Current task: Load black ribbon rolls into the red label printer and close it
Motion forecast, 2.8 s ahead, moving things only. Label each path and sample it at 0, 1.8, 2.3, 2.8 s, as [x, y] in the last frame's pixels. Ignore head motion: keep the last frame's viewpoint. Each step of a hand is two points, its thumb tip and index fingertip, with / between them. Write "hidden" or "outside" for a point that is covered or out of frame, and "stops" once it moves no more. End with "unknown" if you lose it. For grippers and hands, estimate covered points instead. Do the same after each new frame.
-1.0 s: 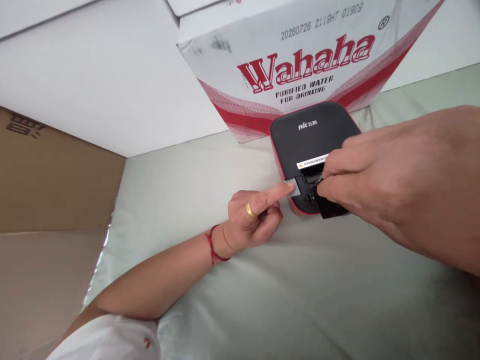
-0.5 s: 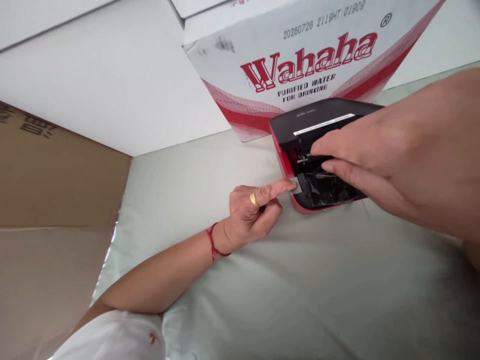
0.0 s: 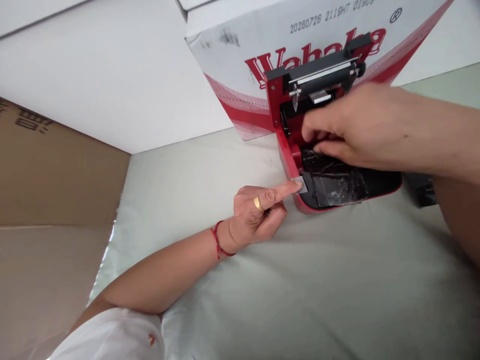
slim black ribbon roll with white core: [324, 156] [396, 131] hidden hidden
right hand: [318, 144]/[307, 139] [372, 126]/[381, 126] unknown

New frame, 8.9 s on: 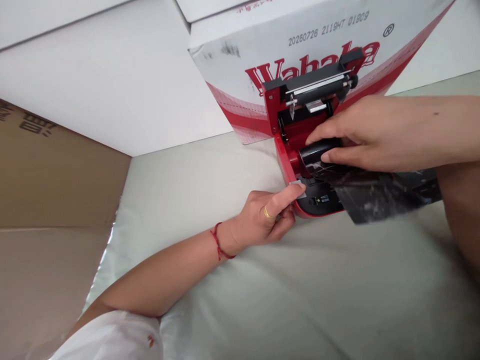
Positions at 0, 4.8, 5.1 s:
medium black ribbon roll: [321, 154] [335, 183] hidden

